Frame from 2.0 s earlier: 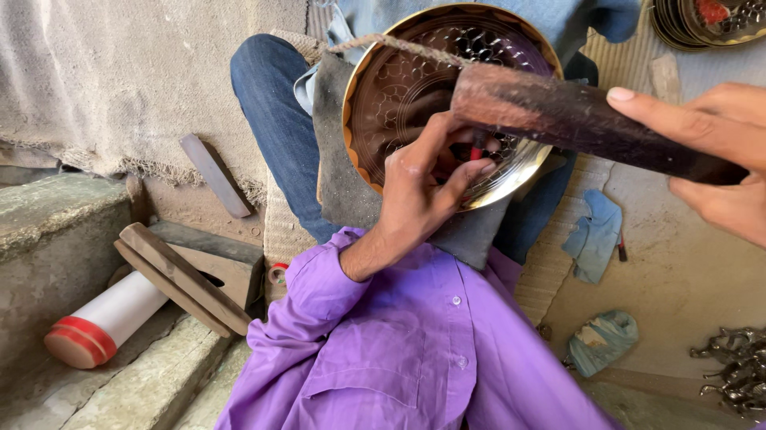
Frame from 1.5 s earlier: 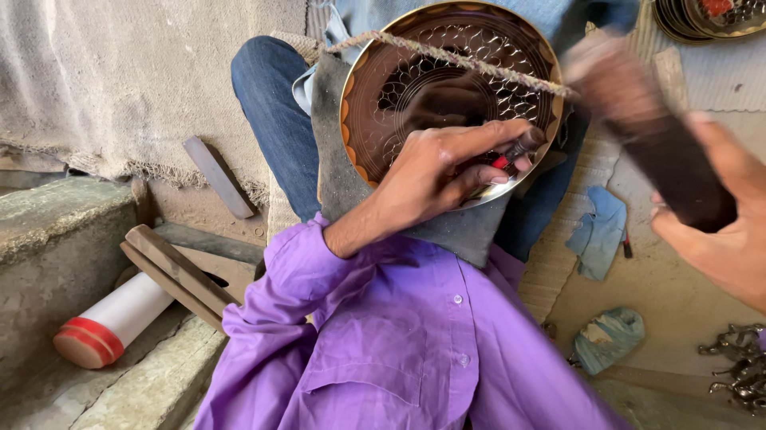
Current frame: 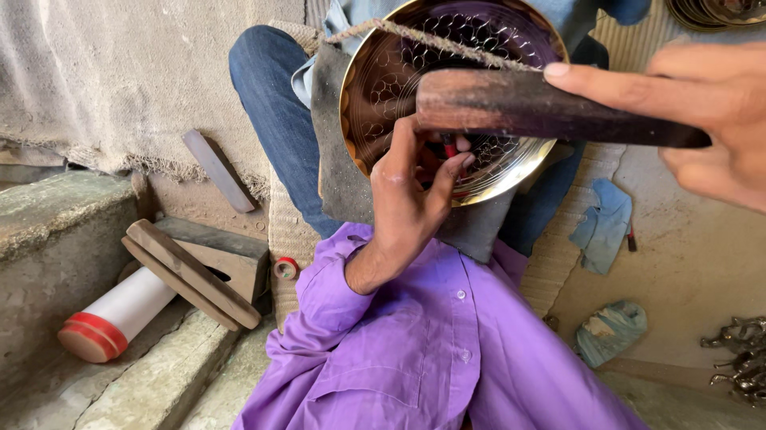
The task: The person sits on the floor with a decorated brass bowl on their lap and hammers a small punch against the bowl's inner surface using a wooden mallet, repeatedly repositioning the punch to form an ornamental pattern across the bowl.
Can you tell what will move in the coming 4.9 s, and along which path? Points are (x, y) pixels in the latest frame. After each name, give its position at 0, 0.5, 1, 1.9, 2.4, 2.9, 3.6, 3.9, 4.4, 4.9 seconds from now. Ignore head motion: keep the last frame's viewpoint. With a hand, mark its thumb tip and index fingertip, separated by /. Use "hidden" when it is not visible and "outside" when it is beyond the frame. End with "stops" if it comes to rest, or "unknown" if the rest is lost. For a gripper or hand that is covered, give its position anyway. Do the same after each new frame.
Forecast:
dark wooden mallet: (557, 110) (635, 56) (613, 171) (604, 148) (570, 83) (654, 129) (633, 209) (596, 211) (629, 115) (681, 101)
small metal punch with red band: (450, 146) (477, 138) (518, 170) (494, 156) (455, 142) (499, 157) (512, 179) (508, 186) (471, 146) (475, 149)
left hand: (464, 153)/(442, 119) (484, 160)/(481, 109) (502, 190)/(546, 140) (479, 171)/(513, 125) (466, 161)/(450, 120) (488, 177)/(518, 126) (495, 193)/(550, 164) (487, 195)/(546, 172) (463, 164)/(481, 115) (471, 171)/(483, 117)
right hand: (666, 131)/(584, 60) (682, 149)/(643, 34) (622, 226)/(675, 151) (619, 204)/(656, 128) (665, 138)/(577, 69) (630, 214)/(682, 103) (593, 249)/(679, 214) (602, 245)/(672, 218) (615, 192)/(641, 101) (635, 174)/(691, 59)

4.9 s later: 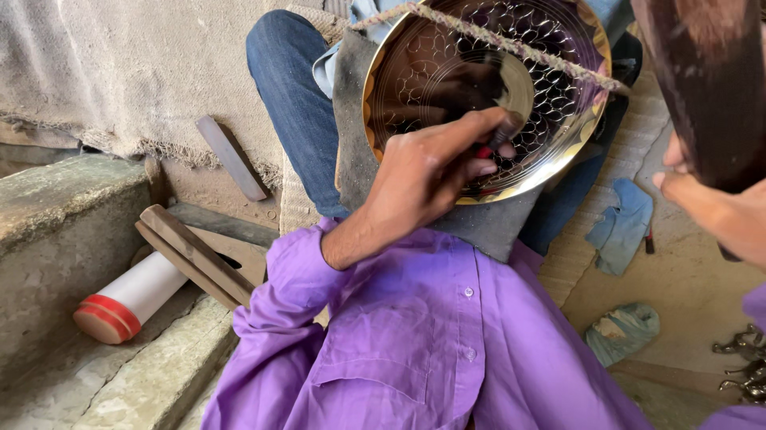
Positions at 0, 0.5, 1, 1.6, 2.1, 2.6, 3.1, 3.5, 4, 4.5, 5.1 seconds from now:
dark wooden mallet: (712, 96) (600, 205) (688, 247) (601, 174) (595, 84) (629, 171) (603, 210) (602, 137) (568, 81) (644, 162) (616, 224)
small metal punch with red band: (493, 142) (521, 184) (521, 184) (501, 160) (449, 135) (511, 153) (514, 178) (486, 136) (434, 137) (518, 159) (514, 178)
left hand: (488, 165)/(504, 110) (500, 195)/(561, 166) (493, 198)/(559, 176) (471, 172)/(531, 134) (459, 151)/(448, 108) (491, 173)/(542, 124) (489, 193)/(555, 165) (469, 155)/(502, 104) (448, 147)/(426, 112) (507, 174)/(558, 134) (488, 194)/(559, 179)
right hand: (658, 171)/(725, 50) (596, 242)/(657, 198) (608, 248)/(733, 231) (609, 218)/(667, 148) (644, 163)/(621, 58) (602, 219)/(665, 166) (590, 236)/(650, 207) (625, 198)/(677, 128) (659, 153)/(596, 54) (600, 209)/(674, 163) (582, 233)/(671, 208)

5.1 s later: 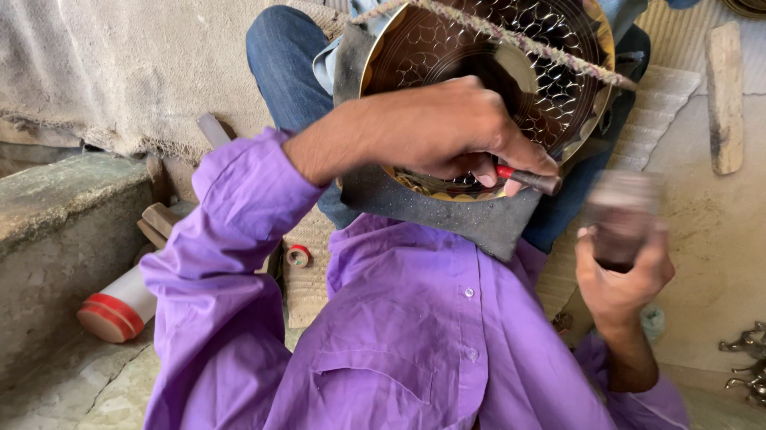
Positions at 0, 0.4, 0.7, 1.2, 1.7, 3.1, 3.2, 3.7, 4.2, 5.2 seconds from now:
dark wooden mallet: (622, 221) (652, 118) (613, 79) (582, 111) (692, 171) (578, 72) (592, 55) (590, 106) (659, 170) (682, 170)
small metal punch with red band: (517, 176) (493, 128) (457, 120) (445, 126) (518, 149) (437, 122) (436, 122) (453, 116) (492, 137) (498, 151)
left hand: (491, 192)/(563, 177) (470, 148)/(509, 99) (454, 138)/(452, 91) (458, 132)/(440, 95) (475, 159)/(553, 130) (455, 130)/(427, 99) (454, 131)/(429, 100) (472, 129)/(462, 86) (485, 166)/(513, 114) (480, 173)/(524, 119)
right hand: (588, 231)/(680, 205) (628, 198)/(683, 123) (646, 165)/(629, 71) (660, 158)/(627, 78) (618, 221)/(732, 175) (698, 132)/(615, 64) (704, 136)/(628, 67) (684, 156)/(658, 81) (614, 223)/(698, 172) (601, 224)/(683, 143)

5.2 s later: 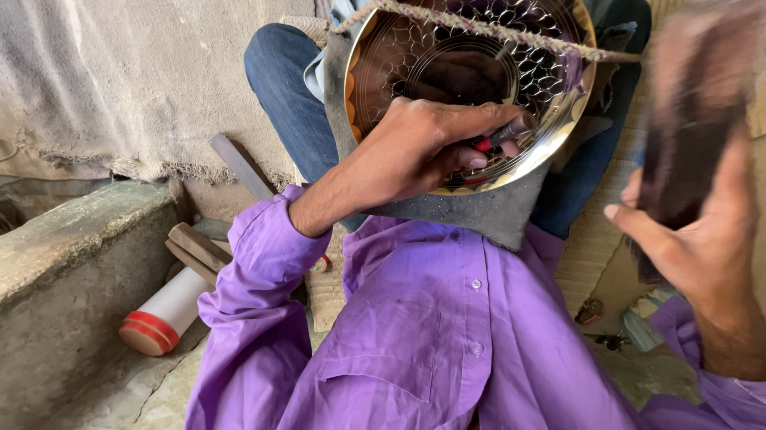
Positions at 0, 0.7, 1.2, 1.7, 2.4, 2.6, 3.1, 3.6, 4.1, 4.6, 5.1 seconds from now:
dark wooden mallet: (694, 137) (649, 140) (676, 149) (721, 188) (565, 94) (567, 95) (638, 115) (642, 137) (625, 142) (576, 84) (525, 72)
small metal punch with red band: (494, 139) (454, 111) (449, 107) (463, 111) (443, 117) (438, 116) (472, 122) (474, 112) (481, 126) (441, 112) (405, 131)
left hand: (479, 163)/(516, 104) (463, 135)/(471, 98) (456, 128)/(457, 78) (461, 131)/(470, 79) (451, 122)/(448, 75) (448, 125)/(438, 80) (465, 137)/(483, 87) (467, 140)/(490, 85) (470, 144)/(504, 93) (444, 125)/(443, 78) (427, 136)/(395, 115)
right hand: (613, 202)/(693, 108) (602, 199)/(676, 127) (582, 202)/(628, 181) (660, 192)/(668, 198) (654, 139)/(641, 51) (676, 137)/(632, 59) (634, 186)/(679, 87) (581, 209)/(663, 147) (626, 198)/(648, 168) (633, 149)/(627, 52) (640, 112)/(555, 59)

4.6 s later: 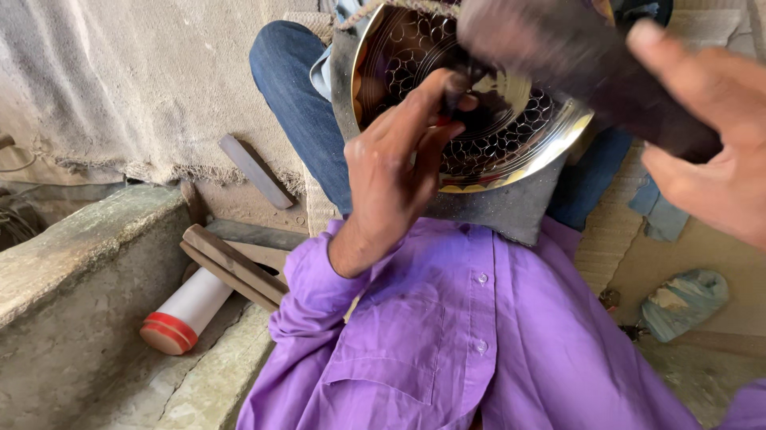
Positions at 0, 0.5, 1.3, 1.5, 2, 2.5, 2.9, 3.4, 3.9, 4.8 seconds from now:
dark wooden mallet: (589, 69) (535, 59) (591, 103) (600, 121) (639, 158) (688, 195) (624, 136) (579, 98) (557, 66) (707, 212)
small metal punch with red band: (449, 105) (412, 126) (459, 117) (477, 120) (494, 142) (491, 133) (487, 131) (449, 111) (420, 118) (485, 129)
left hand: (452, 118)/(449, 70) (435, 130)/(402, 110) (461, 131)/(468, 90) (468, 140)/(486, 94) (472, 157)/(526, 111) (473, 152)/(521, 109) (467, 151)/(512, 98) (446, 126)/(454, 80) (436, 130)/(419, 92) (471, 154)/(509, 102)
right hand: (650, 135)/(643, 34) (657, 95)/(567, 45) (639, 165)/(685, 76) (637, 183)/(674, 98) (588, 211)/(656, 153) (612, 215)/(727, 169) (603, 200)/(647, 135) (635, 157)/(645, 69) (658, 127)/(603, 44) (642, 210)/(669, 217)

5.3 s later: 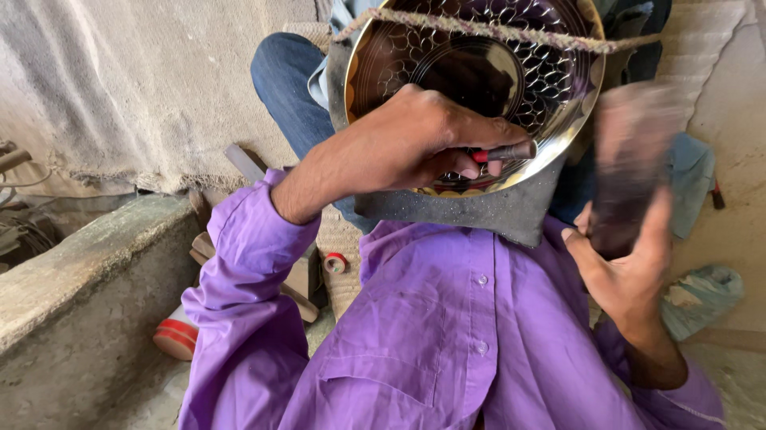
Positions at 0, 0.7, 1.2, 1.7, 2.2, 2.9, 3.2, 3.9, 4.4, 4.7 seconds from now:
dark wooden mallet: (630, 173) (614, 121) (710, 68) (577, 106) (624, 152) (588, 129) (602, 72) (723, 124) (575, 183) (613, 208)
small metal punch with red band: (494, 154) (414, 123) (416, 122) (453, 123) (488, 147) (465, 127) (434, 115) (467, 126) (485, 161) (484, 177)
left hand: (473, 172)/(531, 130) (431, 137)/(408, 97) (431, 136)/(411, 95) (453, 145)/(458, 91) (471, 164)/(520, 118) (452, 147)/(480, 91) (439, 139)/(435, 86) (461, 150)/(486, 90) (464, 180)/(526, 142) (456, 196)/(521, 176)
right hand: (572, 228)/(660, 166) (632, 172)/(669, 125) (676, 139)/(685, 106) (645, 169)/(630, 68) (590, 220)/(652, 141) (618, 182)/(659, 103) (630, 147)/(628, 53) (643, 195)/(678, 171) (555, 229)/(597, 186) (548, 239)/(588, 209)

